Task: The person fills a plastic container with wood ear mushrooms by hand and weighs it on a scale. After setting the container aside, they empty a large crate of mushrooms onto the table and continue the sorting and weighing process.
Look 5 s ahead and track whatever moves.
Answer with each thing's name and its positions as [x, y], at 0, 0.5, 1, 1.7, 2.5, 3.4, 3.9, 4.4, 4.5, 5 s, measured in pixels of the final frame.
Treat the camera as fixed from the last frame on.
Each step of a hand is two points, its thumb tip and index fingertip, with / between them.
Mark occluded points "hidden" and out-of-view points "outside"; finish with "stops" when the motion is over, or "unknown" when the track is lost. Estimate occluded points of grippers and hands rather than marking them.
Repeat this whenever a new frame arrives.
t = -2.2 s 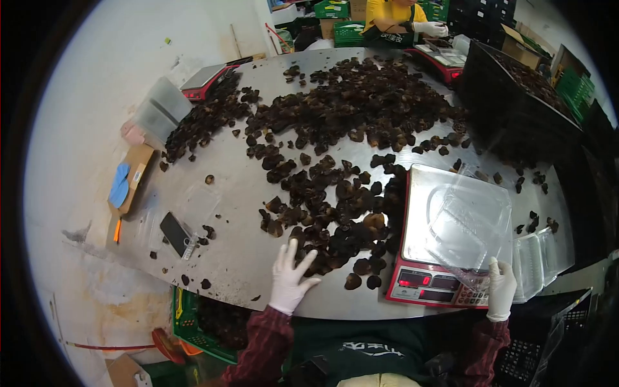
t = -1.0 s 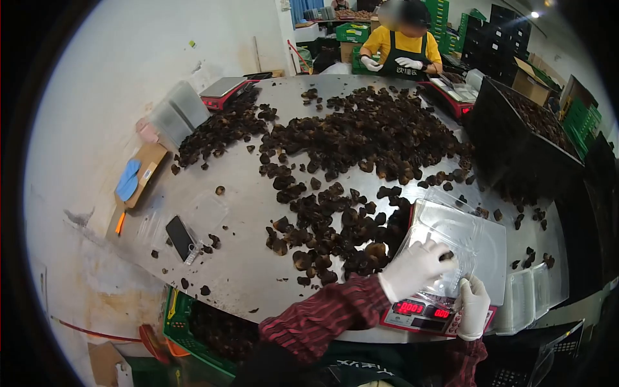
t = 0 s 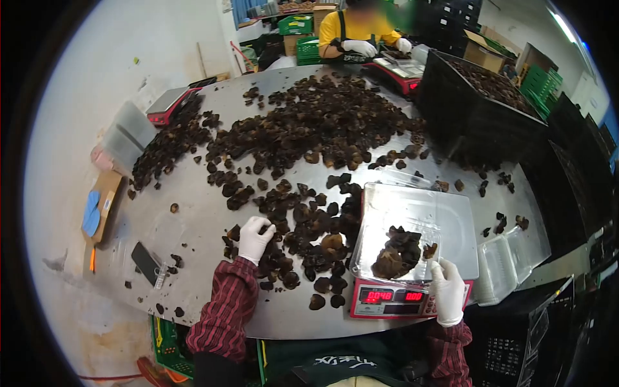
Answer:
left hand: [272, 227]/[268, 226] [414, 265]/[423, 240] [307, 240]/[302, 220] [265, 245]/[264, 240] [326, 266]/[331, 242] [409, 270]/[422, 243] [333, 307]/[341, 289] [305, 273]/[308, 267] [320, 261]/[324, 253] [425, 226]/[429, 206]
right hand: [434, 263]/[436, 259] [436, 260]/[445, 240] [438, 258]/[448, 240] [438, 263]/[446, 253] [451, 262]/[454, 254] [447, 266]/[450, 258] [453, 267]/[454, 262] [446, 271]/[450, 266] [444, 270]/[444, 266] [441, 270]/[432, 286]

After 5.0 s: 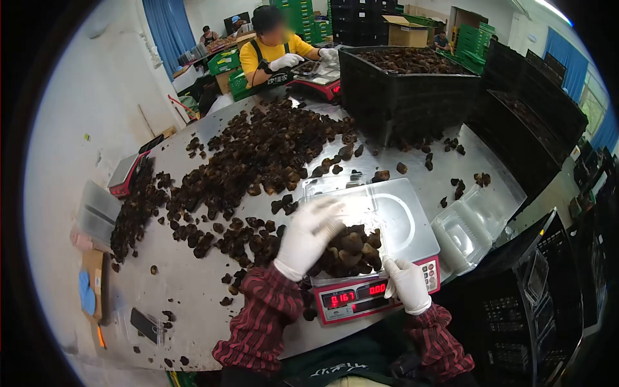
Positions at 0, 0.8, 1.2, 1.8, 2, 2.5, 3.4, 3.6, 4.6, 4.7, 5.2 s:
clear plastic clamshell container: [343, 237] [335, 248] [426, 265] [545, 314] hidden hidden hidden hidden hidden hidden hidden
left hand: [343, 225]/[344, 204] [304, 281]/[300, 262] [325, 293]/[324, 275] [284, 299]/[286, 292] [282, 299]/[286, 294] [270, 302]/[271, 295] [205, 344]/[204, 339] [223, 308]/[219, 294] [186, 234]/[176, 226] [194, 214]/[184, 205] [260, 230]/[264, 217]
right hand: [387, 258]/[386, 275] [383, 268]/[376, 278] [483, 274]/[478, 280] [553, 299]/[547, 302] [558, 270]/[545, 280] [452, 248]/[460, 250] stops

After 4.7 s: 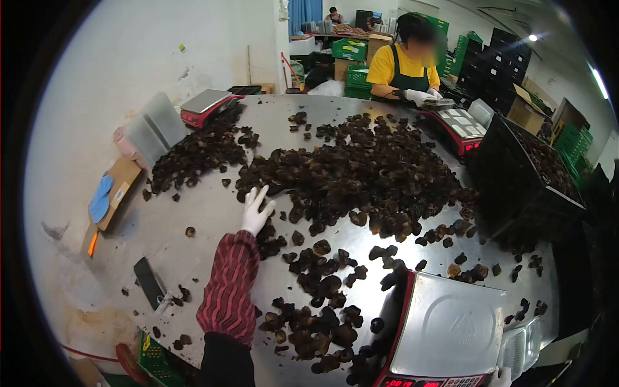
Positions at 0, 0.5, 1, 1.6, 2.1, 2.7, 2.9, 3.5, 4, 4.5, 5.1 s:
clear plastic clamshell container: [520, 346] [520, 346] [520, 346] [520, 348] [462, 334] [445, 324] [446, 324] [436, 313] stops
handful of wood ear mushrooms: hidden hidden hidden hidden [314, 360] [311, 361] [302, 347] [435, 363] [426, 356] stops
left hand: [273, 204]/[266, 186] [351, 274]/[360, 259] [295, 315]/[303, 294] [293, 351]/[295, 334] [335, 374]/[334, 348] [332, 380]/[332, 364] [310, 355]/[315, 348] outside/[463, 368] [287, 340]/[283, 332] [181, 361]/[181, 347] [348, 368]/[358, 350]
right hand: [496, 367]/[499, 371] [496, 369]/[498, 372] [500, 367]/[499, 370] [499, 366]/[504, 370] [439, 385]/[448, 384] [471, 362]/[474, 360] [471, 360]/[464, 369] [461, 356]/[454, 364] outside [328, 384]/[334, 378] outside

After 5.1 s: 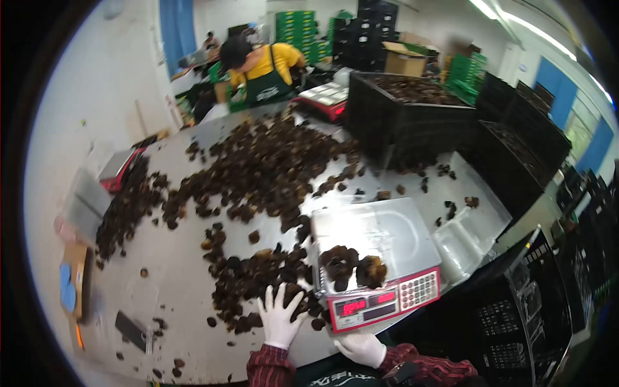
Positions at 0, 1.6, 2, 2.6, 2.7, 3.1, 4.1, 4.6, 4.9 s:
large black plastic crate: [408, 118] [408, 118] [407, 117] [409, 116] [409, 116] [412, 113] [396, 114] [400, 107] [396, 108]

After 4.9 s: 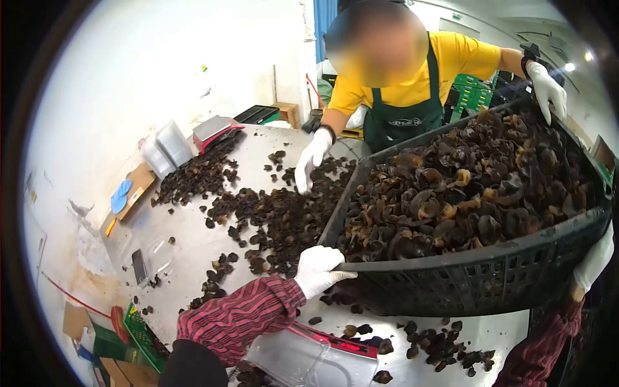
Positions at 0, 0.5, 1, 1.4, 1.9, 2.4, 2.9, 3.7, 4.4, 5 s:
large black plastic crate: [469, 215] [392, 219] [359, 208] [347, 200] [290, 169] [271, 204] [267, 204] [323, 206] [312, 200] [292, 198]
left hand: [356, 278]/[335, 268] [289, 263]/[289, 252] [206, 270]/[200, 262] [223, 204]/[217, 187] [213, 138]/[215, 112] [164, 202]/[163, 194] [171, 233]/[164, 222] [218, 209]/[214, 202] [199, 235]/[196, 219] [155, 205]/[159, 192]
right hand: [607, 226]/[605, 211] [474, 173]/[479, 157] [365, 137]/[374, 132] [300, 129]/[308, 122] [174, 192]/[175, 188] [361, 202]/[370, 201] [352, 204]/[357, 216] [426, 224]/[433, 231] [404, 184]/[412, 182] [358, 154]/[352, 143]

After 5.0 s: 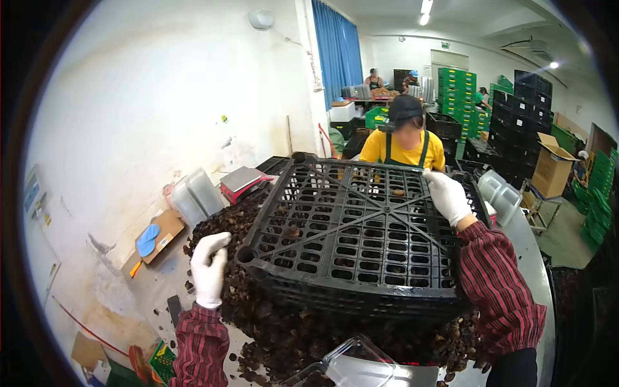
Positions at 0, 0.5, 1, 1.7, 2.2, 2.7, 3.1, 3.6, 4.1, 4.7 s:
large black plastic crate: [360, 232] [365, 236] [378, 235] [400, 234] [484, 373] hidden hidden hidden hidden hidden
left hand: [221, 252]/[225, 238] [299, 243]/[297, 231] [279, 210]/[290, 202] [246, 200]/[252, 202] [248, 208]/[266, 200] [271, 280]/[303, 281] unknown
right hand: [432, 183]/[424, 173] [399, 198]/[397, 196] [471, 205]/[478, 206] [516, 210]/[521, 212] unknown

